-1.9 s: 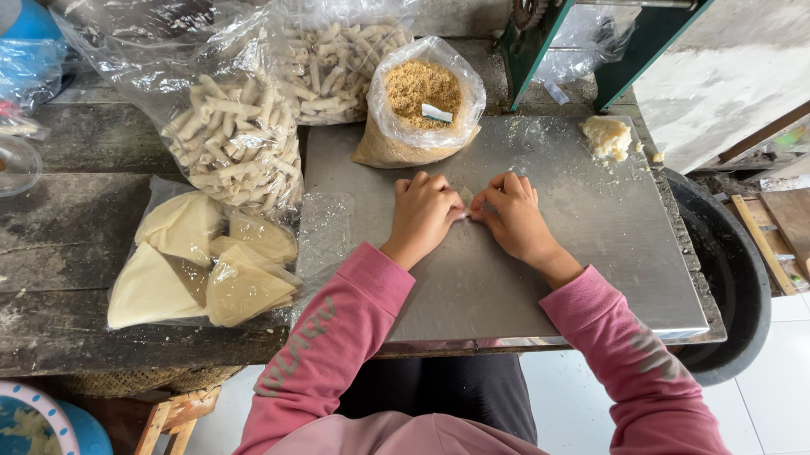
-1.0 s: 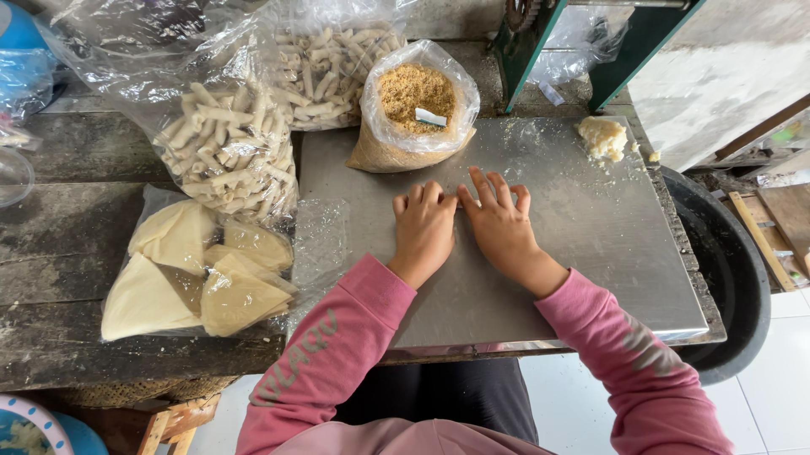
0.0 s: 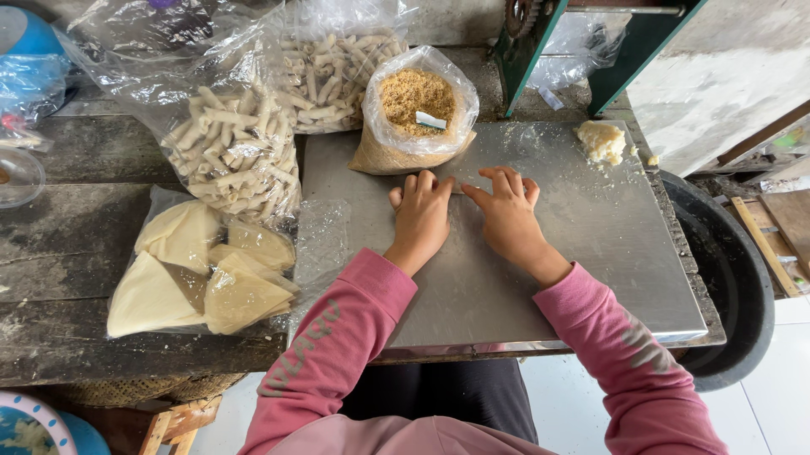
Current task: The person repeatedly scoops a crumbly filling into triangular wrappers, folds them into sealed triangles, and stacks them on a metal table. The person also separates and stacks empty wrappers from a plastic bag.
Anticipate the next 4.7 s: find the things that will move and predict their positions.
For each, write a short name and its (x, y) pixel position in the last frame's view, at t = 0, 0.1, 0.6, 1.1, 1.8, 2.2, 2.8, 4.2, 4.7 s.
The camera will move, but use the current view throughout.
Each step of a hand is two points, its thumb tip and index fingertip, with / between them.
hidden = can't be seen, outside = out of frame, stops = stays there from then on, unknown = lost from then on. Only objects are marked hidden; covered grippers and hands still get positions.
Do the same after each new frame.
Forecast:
small rolled pastry: (457, 188) (456, 187) (427, 181) hidden hidden hidden hidden hidden hidden
clear plastic bag of triangular wrappers: (211, 267) (211, 267) (211, 267) (211, 267) (205, 267) (190, 271) (207, 261) (215, 264) (215, 264)
stack of triangular wrappers: (242, 294) (242, 294) (242, 294) (242, 294) (242, 294) (228, 291) (236, 280) (434, 206) (428, 201)
left hand: (437, 208)/(450, 186) (438, 206)/(449, 187) (401, 180)/(401, 178) unknown
right hand: (498, 214)/(465, 187) (497, 214)/(464, 187) (510, 198)/(483, 162) (480, 202)/(464, 177) (321, 294)/(294, 287) (233, 290)/(218, 248) (260, 271)/(253, 246) (438, 207)/(437, 200) (440, 211)/(439, 196)

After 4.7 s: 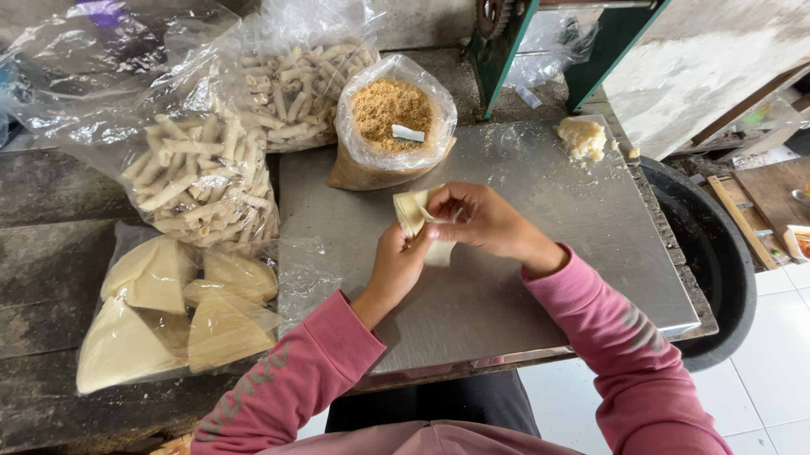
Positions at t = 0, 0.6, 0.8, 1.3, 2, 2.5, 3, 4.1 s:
stack of triangular wrappers: (419, 221) (434, 234) (438, 237) (435, 233) (432, 229) (426, 231) (430, 231) (437, 232)
single triangular wrapper: (430, 217) (517, 120) (494, 163) (495, 167) (499, 169) (499, 169) (499, 169) hidden
single triangular wrapper: hidden hidden hidden hidden hidden (446, 231) (522, 147) (503, 175)
left hand: (435, 226)/(438, 226) (420, 224)/(439, 222) (408, 222)/(436, 220) (407, 223)/(431, 216) (398, 221)/(444, 216) (441, 237)/(436, 215) (423, 228)/(427, 217) (393, 222)/(440, 214)
right hand: (433, 231)/(430, 215) (523, 133)/(517, 130) (504, 178)/(491, 170) (505, 185)/(492, 172) (437, 244)/(442, 225) (451, 233)/(440, 220) (529, 156)/(519, 149) (451, 233)/(460, 205)

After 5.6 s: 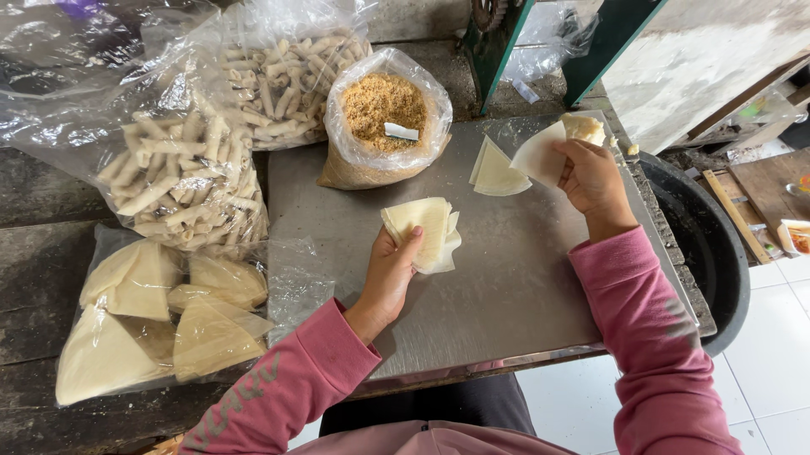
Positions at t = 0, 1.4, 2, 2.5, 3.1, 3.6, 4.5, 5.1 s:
single triangular wrapper: (542, 154) (507, 173) (507, 173) (507, 173) hidden hidden hidden hidden
single triangular wrapper: hidden hidden (437, 223) (456, 214) (503, 179) (508, 175) hidden hidden
single triangular wrapper: hidden hidden hidden hidden hidden hidden (518, 156) (509, 185)
left hand: (417, 229)/(421, 218) (391, 219)/(432, 214) (433, 238)/(439, 217) (438, 240)/(437, 221) (421, 230)/(429, 219) (402, 224)/(433, 216) (420, 228)/(431, 224) (420, 227)/(431, 221)
right hand: (563, 139)/(554, 135) (468, 219)/(473, 191) (447, 233)/(437, 227) (465, 215)/(461, 208) (508, 192)/(499, 182) (475, 220)/(474, 190) (533, 165)/(522, 150) (529, 192)/(512, 187)

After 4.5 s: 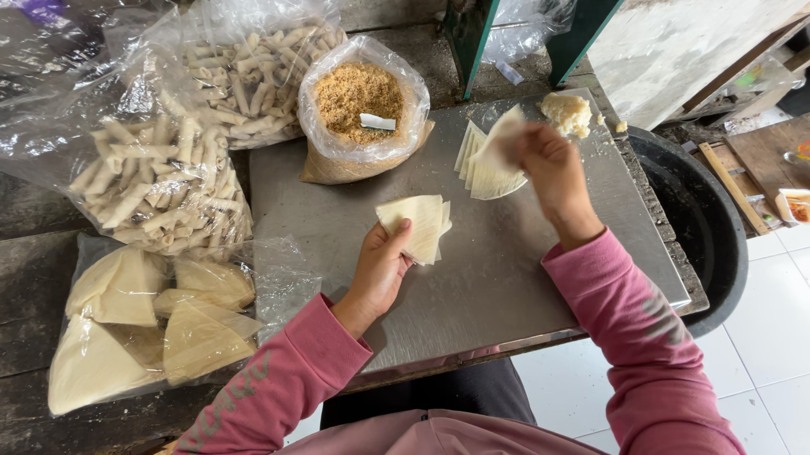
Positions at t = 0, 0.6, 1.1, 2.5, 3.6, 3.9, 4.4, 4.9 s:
single triangular wrapper: (500, 144) (493, 174) (501, 168) hidden hidden hidden hidden hidden
single triangular wrapper: hidden hidden hidden (414, 229) (447, 223) (475, 190) (479, 196) (496, 191)
left hand: (404, 221)/(416, 216) (404, 220)/(416, 214) (389, 214)/(406, 204) (371, 210)/(417, 204) (420, 233)/(423, 209) (415, 228)/(423, 215) stops
right hand: (516, 152)/(504, 138) (513, 180)/(495, 176) (469, 214)/(460, 198) (439, 254)/(423, 223) (451, 212)/(441, 208) (490, 178)/(487, 172) (490, 178)/(495, 175) (512, 185)/(520, 181)

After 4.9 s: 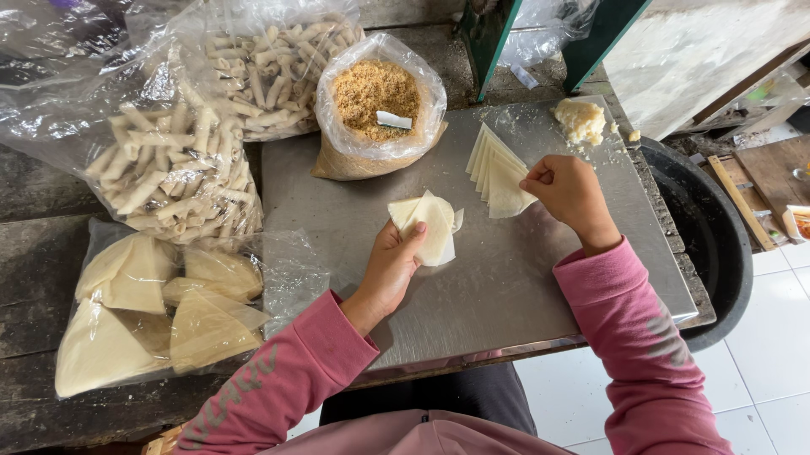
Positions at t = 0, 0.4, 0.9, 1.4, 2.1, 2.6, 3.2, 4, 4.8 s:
single triangular wrapper: hidden hidden hidden (431, 244) (468, 204) (511, 200) (524, 198) (524, 198) hidden
single triangular wrapper: hidden hidden hidden hidden hidden hidden hidden (456, 230) (470, 213)
left hand: (421, 224)/(430, 210) (420, 224)/(430, 211) (417, 222)/(430, 208) (392, 209)/(442, 204) (416, 221)/(421, 201) (418, 222)/(421, 203) (393, 210)/(429, 202) (441, 236)/(438, 212) (433, 229)/(429, 211)
right hand: (524, 185)/(532, 181) (527, 186)/(540, 175) (524, 179)/(522, 171) (438, 270)/(429, 242) (485, 185)/(486, 177) (527, 191)/(530, 183) (533, 168)/(549, 159) (468, 215)/(464, 186) (486, 199)/(479, 184)

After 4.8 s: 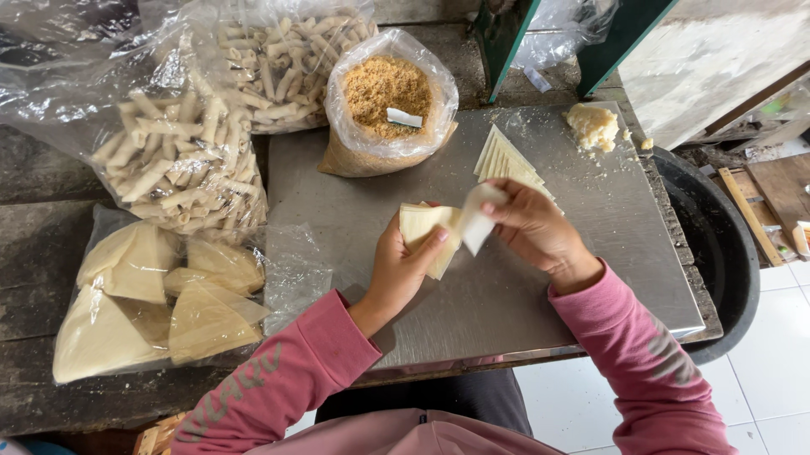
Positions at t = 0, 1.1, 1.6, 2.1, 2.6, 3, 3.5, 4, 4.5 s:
stack of triangular wrappers: (428, 233) (431, 231) (439, 219) (438, 226) (431, 237) (433, 231) (436, 234) (438, 233) (455, 238)
single triangular wrapper: (478, 216) (525, 209) (539, 212) (539, 212) (539, 212) (539, 212) hidden hidden hidden
single triangular wrapper: hidden hidden hidden (447, 226) (454, 236) (560, 146) (529, 212) (528, 214) (543, 223)
left hand: (441, 232)/(436, 213) (419, 221)/(430, 210) (390, 216)/(450, 201) (434, 235)/(450, 205) (445, 237)/(443, 214) (430, 228)/(434, 209) (435, 230)/(438, 209) (431, 226)/(440, 209) (434, 234)/(462, 215)
right hand: (495, 203)/(488, 187) (527, 231)/(518, 213) (445, 252)/(449, 229) (454, 229)/(448, 220) (452, 241)/(444, 228) (563, 167)/(554, 159) (535, 228)/(524, 221) (527, 242)/(521, 226) (461, 249)/(464, 236)

